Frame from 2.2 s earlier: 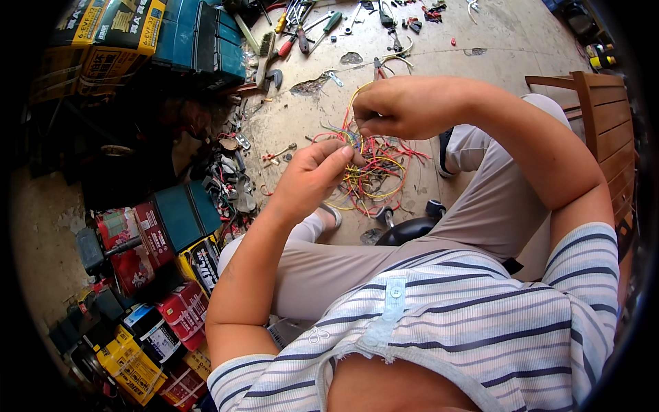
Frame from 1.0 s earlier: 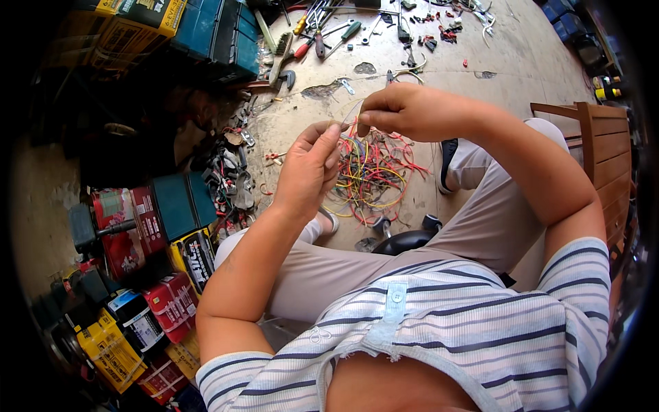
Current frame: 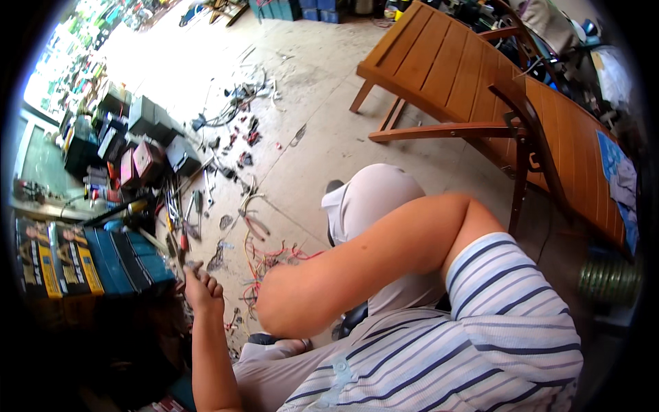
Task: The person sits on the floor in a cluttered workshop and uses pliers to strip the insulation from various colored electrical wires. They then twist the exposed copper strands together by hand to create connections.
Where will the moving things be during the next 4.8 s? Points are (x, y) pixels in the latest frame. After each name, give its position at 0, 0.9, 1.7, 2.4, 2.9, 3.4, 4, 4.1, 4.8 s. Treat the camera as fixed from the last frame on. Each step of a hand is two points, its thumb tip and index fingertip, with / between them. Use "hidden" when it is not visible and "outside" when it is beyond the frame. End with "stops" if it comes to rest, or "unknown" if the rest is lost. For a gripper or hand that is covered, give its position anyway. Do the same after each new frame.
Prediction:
thin yellow wire: (286, 176) (449, 29) (423, 73) stops
thin bare metal wire strands: hidden hidden hidden (172, 262) (166, 230) (208, 212) (201, 206) (202, 204) (239, 203)
left hand: (188, 263)/(198, 261) (433, 38)/(430, 38) (243, 167)/(258, 167) (170, 273)/(183, 263) (187, 257)/(198, 246) (206, 233)/(225, 223) (206, 229)/(218, 238) (209, 228)/(222, 236) (249, 238)/(261, 238)
right hand: (302, 317)/(299, 315) (298, 328)/(286, 325) (266, 256)/(266, 257) (169, 256)/(178, 254) (166, 208)/(170, 215) (181, 174)/(186, 185) (194, 152)/(191, 157) (192, 152)/(188, 158) (204, 127)/(204, 128)

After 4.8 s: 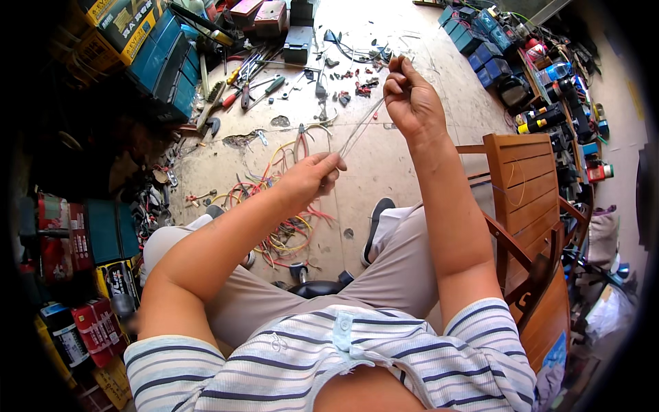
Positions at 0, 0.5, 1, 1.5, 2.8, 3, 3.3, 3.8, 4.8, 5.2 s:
thin bare metal wire strands: (361, 126) (333, 118) (318, 98) (321, 92) (307, 105) (303, 110) (300, 110) (304, 114) stops
left hand: (331, 155)/(337, 164) (338, 130)/(351, 135) (303, 98)/(310, 97) (299, 92)/(305, 94) (281, 94)/(291, 95) (269, 94)/(279, 94) (262, 94)/(269, 93) (267, 95)/(276, 97) (266, 98)/(274, 100) (270, 100)/(278, 101)
right hand: (406, 60)/(403, 59) (358, 70)/(353, 69) (347, 78)/(340, 78) (335, 92)/(330, 80) (318, 114)/(316, 105) (318, 120)/(317, 107) (320, 118)/(315, 116) stops

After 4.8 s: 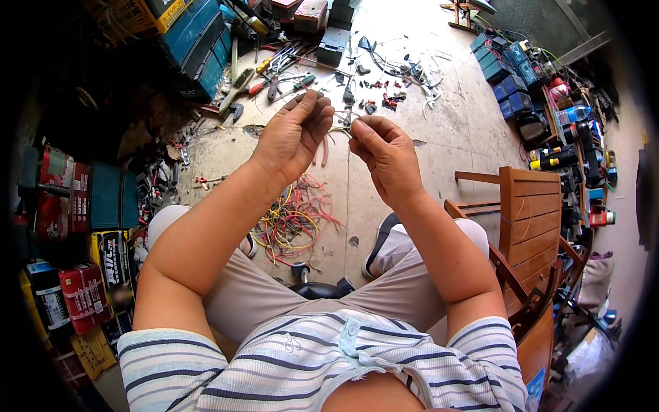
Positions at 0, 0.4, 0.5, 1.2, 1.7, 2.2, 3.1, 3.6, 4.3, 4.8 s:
thin bare metal wire strands: (343, 116) (346, 120) (344, 127) (340, 136) (328, 137) (333, 129) (339, 133) (343, 133) (341, 152) (323, 146)
left hand: (308, 94)/(316, 97) (312, 96)/(320, 99) (315, 98)/(322, 101) (331, 120)/(338, 122) (318, 111)/(325, 113) (307, 101)/(316, 105) (328, 134)/(335, 128) (329, 132)/(335, 128) (334, 148)/(338, 146) (323, 143)/(321, 147)
right hand: (361, 125)/(358, 123) (363, 126)/(358, 125) (360, 130)/(354, 131) (338, 155)/(335, 154) (336, 151)/(332, 153) (347, 137)/(344, 138) (353, 131)/(351, 130) (355, 130)/(349, 134) (348, 143)/(346, 153) (331, 144)/(330, 146)

